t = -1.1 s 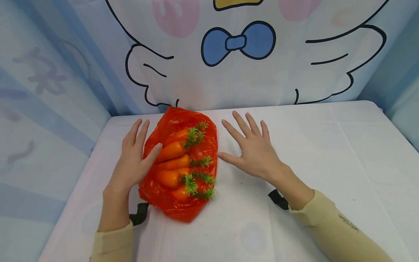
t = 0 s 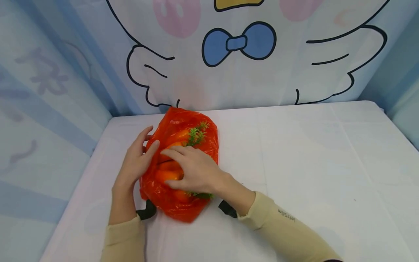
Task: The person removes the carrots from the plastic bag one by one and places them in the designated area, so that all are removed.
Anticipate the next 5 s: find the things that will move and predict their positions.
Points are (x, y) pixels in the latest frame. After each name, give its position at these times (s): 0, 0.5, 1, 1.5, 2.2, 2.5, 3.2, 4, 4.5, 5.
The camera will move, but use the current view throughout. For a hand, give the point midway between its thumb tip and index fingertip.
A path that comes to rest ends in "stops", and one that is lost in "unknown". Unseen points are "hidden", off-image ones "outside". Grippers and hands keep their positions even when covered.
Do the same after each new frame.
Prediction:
orange toy carrot: (168, 177) (167, 176) (167, 176) (167, 176) (173, 171) (176, 169) (185, 158) (207, 136) (218, 129) (229, 126)
right hand: (166, 168) (169, 174) (170, 177) (170, 178) (181, 170) (182, 169) (196, 157) (219, 137) (230, 130) (241, 127)

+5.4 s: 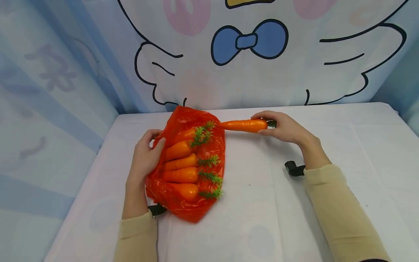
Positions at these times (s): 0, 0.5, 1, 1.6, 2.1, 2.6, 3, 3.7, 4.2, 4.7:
right hand: (256, 126) (259, 127) (262, 129) (263, 128) (266, 126) (259, 118) (225, 127) (204, 144) (198, 154) (192, 154)

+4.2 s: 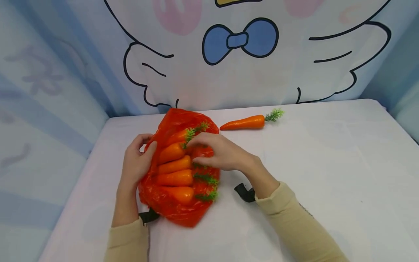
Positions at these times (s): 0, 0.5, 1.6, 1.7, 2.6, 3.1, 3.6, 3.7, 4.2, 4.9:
orange toy carrot: (170, 153) (170, 153) (168, 154) (167, 153) (171, 151) (186, 145) (210, 137) (214, 135) (230, 133) (239, 132)
right hand: (192, 156) (186, 156) (169, 152) (169, 152) (178, 149) (198, 143) (221, 137) (225, 136) (240, 132) (249, 132)

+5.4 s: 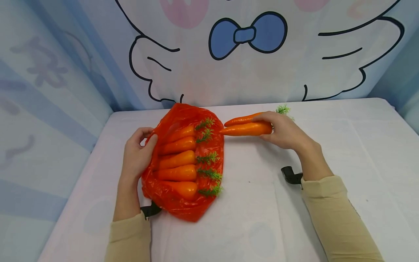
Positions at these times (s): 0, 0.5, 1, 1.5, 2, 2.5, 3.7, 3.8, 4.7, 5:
right hand: (257, 129) (260, 131) (261, 133) (263, 131) (264, 129) (264, 129) (234, 131) (230, 134) (197, 149) (189, 156)

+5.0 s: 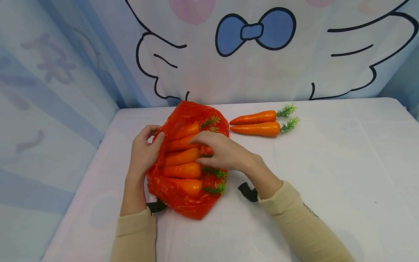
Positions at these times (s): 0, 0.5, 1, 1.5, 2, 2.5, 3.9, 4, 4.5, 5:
orange toy carrot: (182, 170) (182, 170) (182, 171) (182, 171) (181, 172) (181, 171) (191, 161) (192, 159) (202, 153) (212, 149)
right hand: (195, 153) (187, 164) (186, 168) (188, 171) (189, 171) (189, 171) (202, 159) (203, 158) (212, 152) (224, 149)

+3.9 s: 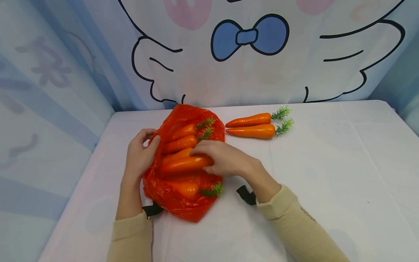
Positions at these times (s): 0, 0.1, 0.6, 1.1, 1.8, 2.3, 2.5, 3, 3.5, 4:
orange toy carrot: (187, 164) (189, 162) (198, 156) (209, 152) (227, 147) (244, 142) (248, 141) (252, 147) stops
right hand: (198, 162) (199, 161) (208, 155) (220, 152) (239, 146) (254, 143) (258, 142) (261, 146) (262, 145) (264, 146)

